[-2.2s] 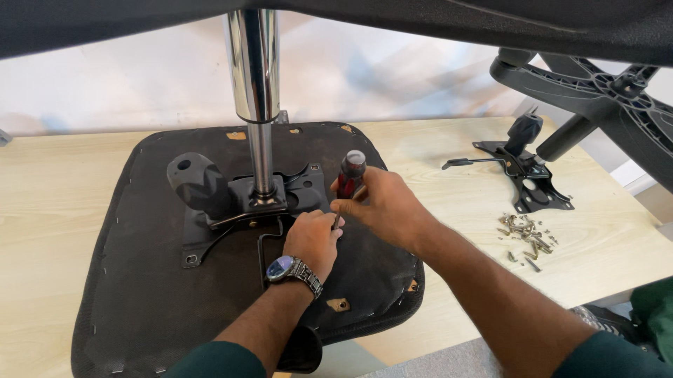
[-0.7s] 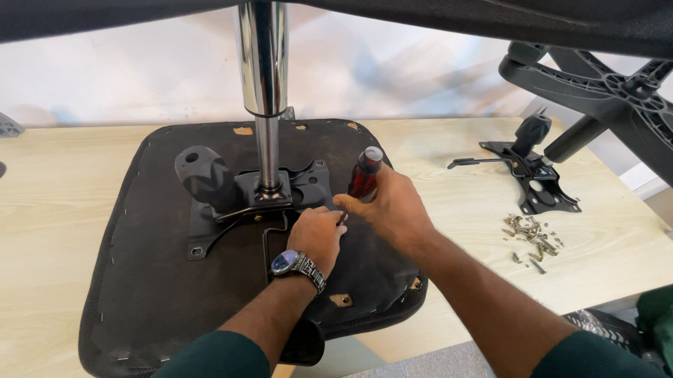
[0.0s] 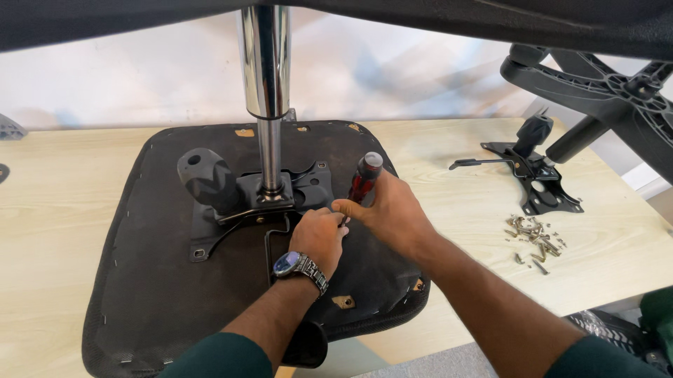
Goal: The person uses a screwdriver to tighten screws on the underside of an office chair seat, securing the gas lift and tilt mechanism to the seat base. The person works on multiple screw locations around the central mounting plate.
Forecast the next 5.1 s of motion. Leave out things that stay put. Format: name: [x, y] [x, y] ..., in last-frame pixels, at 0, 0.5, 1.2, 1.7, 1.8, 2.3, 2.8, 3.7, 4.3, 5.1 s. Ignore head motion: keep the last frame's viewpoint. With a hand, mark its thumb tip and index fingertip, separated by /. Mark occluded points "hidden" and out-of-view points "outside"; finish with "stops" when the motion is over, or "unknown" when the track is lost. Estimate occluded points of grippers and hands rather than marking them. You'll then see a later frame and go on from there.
red and black screwdriver: [363, 183] [367, 186] [372, 178] [360, 175] [359, 178] [358, 176] [361, 180] [456, 196] [429, 245] [435, 272]
left hand: [346, 226]/[345, 223] [345, 229]/[346, 223] [344, 229]/[344, 224] [345, 229]/[345, 221] [345, 228]/[345, 223] [346, 227]/[347, 221] [344, 228]/[347, 223] [342, 233]/[344, 223] [336, 233]/[336, 232] [332, 228]/[337, 218]
right hand: [335, 206]/[359, 192] [338, 207]/[362, 200] [343, 195]/[370, 191] [338, 201]/[357, 181] [333, 201]/[357, 179] [340, 200]/[352, 186] [341, 207]/[345, 189] [434, 206]/[433, 200] [416, 242]/[420, 265] [420, 265]/[420, 289]

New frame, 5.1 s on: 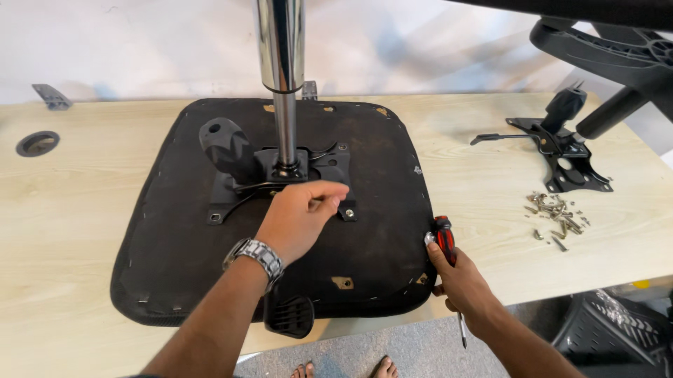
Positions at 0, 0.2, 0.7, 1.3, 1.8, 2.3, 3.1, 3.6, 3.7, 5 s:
red and black screwdriver: [448, 248] [447, 251] [449, 262] [447, 250] [502, 267] [584, 258] [537, 278] [447, 255] [439, 258] [433, 259]
long silver screw: [559, 244] [559, 244] [559, 244] [559, 244] [559, 244] [563, 250] [535, 266] [451, 261] [440, 268] hidden
left hand: [340, 199]/[346, 190] [311, 207]/[314, 196] [288, 226]/[314, 216] [293, 221]/[312, 210] [381, 261]/[369, 236] [407, 264]/[403, 238] [420, 280]/[420, 267] [410, 284]/[406, 274] [398, 287]/[395, 270] [423, 275]/[417, 266]
right hand: [431, 240]/[432, 265] [429, 243]/[430, 267] [438, 254]/[433, 276] [438, 251]/[439, 262] [489, 277]/[496, 279] [558, 262]/[563, 261] [520, 272]/[528, 279] [431, 264]/[427, 261] [422, 267]/[421, 267] [425, 272]/[436, 272]

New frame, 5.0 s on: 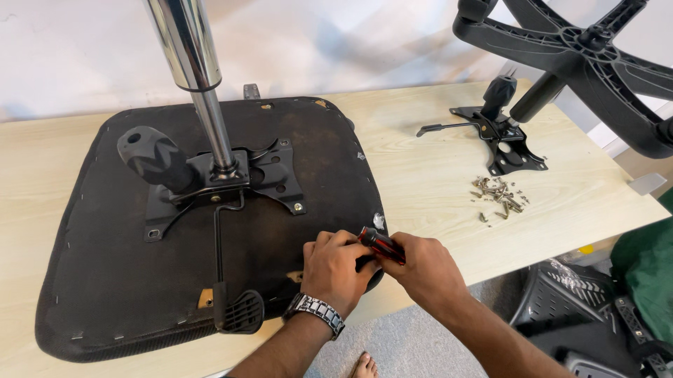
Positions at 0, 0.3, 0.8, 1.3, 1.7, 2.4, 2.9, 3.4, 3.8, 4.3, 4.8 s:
red and black screwdriver: [387, 248] [392, 247] [393, 247] [416, 189] [422, 187] [431, 185] [424, 188] [419, 190] [425, 191] [423, 190] [417, 200]
left hand: [378, 264]/[372, 257] [378, 265]/[372, 255] [379, 261]/[375, 256] [382, 263]/[377, 259] [383, 264]/[379, 260] [382, 264]/[377, 257] [391, 268]/[385, 246] [393, 263]/[383, 254] stops
right hand: [379, 262]/[391, 260] [380, 259]/[390, 261] [376, 259]/[392, 267] [404, 197]/[400, 189] [409, 199]/[406, 187] [414, 197]/[411, 185] [402, 204]/[405, 189] [394, 215]/[400, 196] [400, 216]/[402, 198] [403, 214]/[397, 184] [393, 227]/[393, 200]

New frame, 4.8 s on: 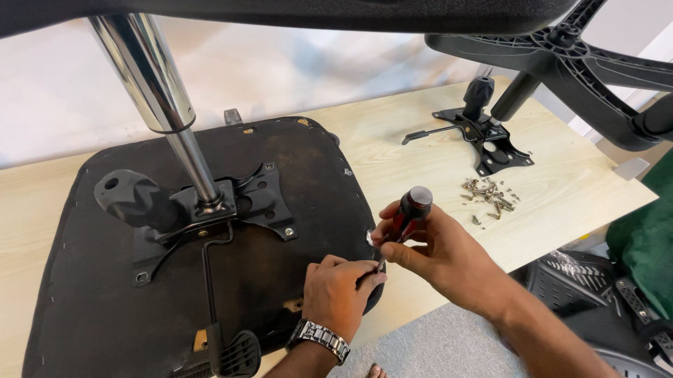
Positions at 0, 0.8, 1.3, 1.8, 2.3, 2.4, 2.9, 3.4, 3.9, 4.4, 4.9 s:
red and black screwdriver: [406, 218] [425, 212] [420, 216] [419, 217] [412, 265] [401, 266] [391, 268] [399, 256] [444, 219] [444, 218] [415, 241]
long silver screw: [379, 271] [375, 273] [377, 275] [382, 278] [378, 273] [379, 274] [379, 276] [378, 278] [381, 277] [379, 274] [393, 256]
left hand: [387, 277]/[379, 269] [381, 277]/[376, 270] [381, 277]/[375, 273] [388, 281]/[381, 275] [380, 279]/[378, 270] [379, 279]/[378, 269] [374, 283]/[371, 267] [383, 283]/[376, 276] [385, 283]/[380, 275] [389, 280]/[375, 280] [405, 258]/[389, 259]
right hand: [384, 249]/[382, 219] [407, 241]/[403, 215] [396, 247]/[402, 225] [392, 245]/[403, 228] [396, 277]/[395, 275] [387, 281]/[388, 277] [375, 278]/[381, 273] [388, 269]/[393, 260] [449, 235]/[453, 218] [435, 234]/[441, 226] [398, 253]/[405, 266]

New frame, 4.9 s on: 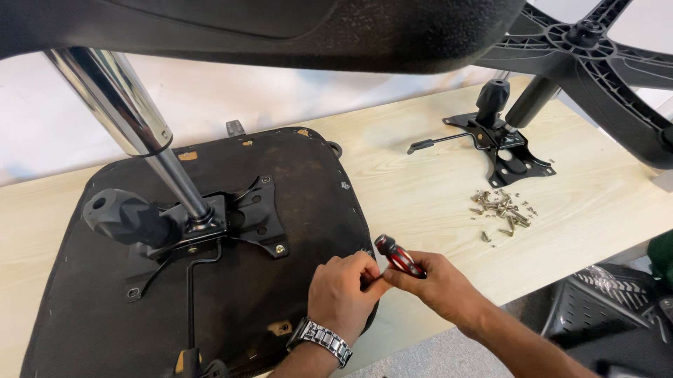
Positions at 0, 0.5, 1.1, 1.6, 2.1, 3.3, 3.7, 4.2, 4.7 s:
red and black screwdriver: [404, 260] [479, 222] [502, 196] [497, 192] [428, 233] [394, 263] [395, 276] [390, 278] [438, 234]
long silver screw: [379, 276] [461, 226] hidden hidden hidden hidden hidden hidden hidden
short silver screw: hidden hidden hidden hidden [403, 241] [366, 275] [368, 291] [365, 295] [365, 298]
left hand: [390, 279]/[373, 280] [386, 283]/[384, 283] [387, 283]/[383, 282] [388, 283]/[385, 281] [396, 261]/[393, 237] [360, 280]/[361, 272] [363, 299]/[364, 287] [366, 304]/[361, 293] [366, 305]/[365, 297]
right hand: [384, 273]/[394, 286] [465, 228]/[466, 244] [493, 211]/[498, 205] [481, 202]/[487, 201] [410, 234]/[410, 244] [372, 272]/[379, 288] [372, 286]/[379, 306] [367, 290]/[378, 309] [424, 245]/[422, 225]

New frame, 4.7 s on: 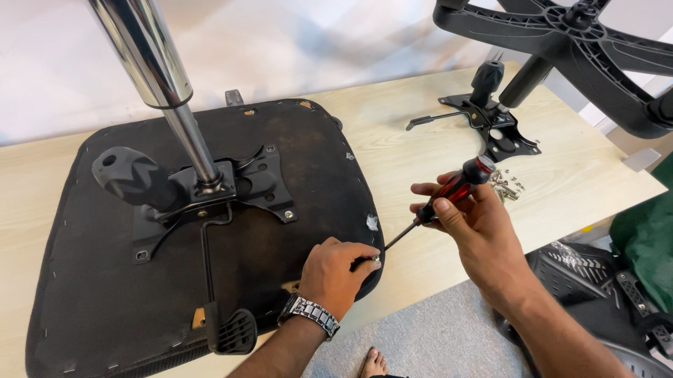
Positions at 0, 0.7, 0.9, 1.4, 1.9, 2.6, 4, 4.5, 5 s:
red and black screwdriver: [452, 192] [413, 199] [399, 201] [396, 194] [417, 199] [419, 199] [416, 200] [415, 195] [415, 212]
right hand: [439, 202]/[435, 185] [401, 221]/[394, 190] [382, 228]/[386, 201] [379, 222]/[382, 197] [408, 228]/[397, 203] [404, 228]/[399, 204] [395, 227]/[398, 206] [401, 222]/[393, 191] [388, 238]/[398, 215]

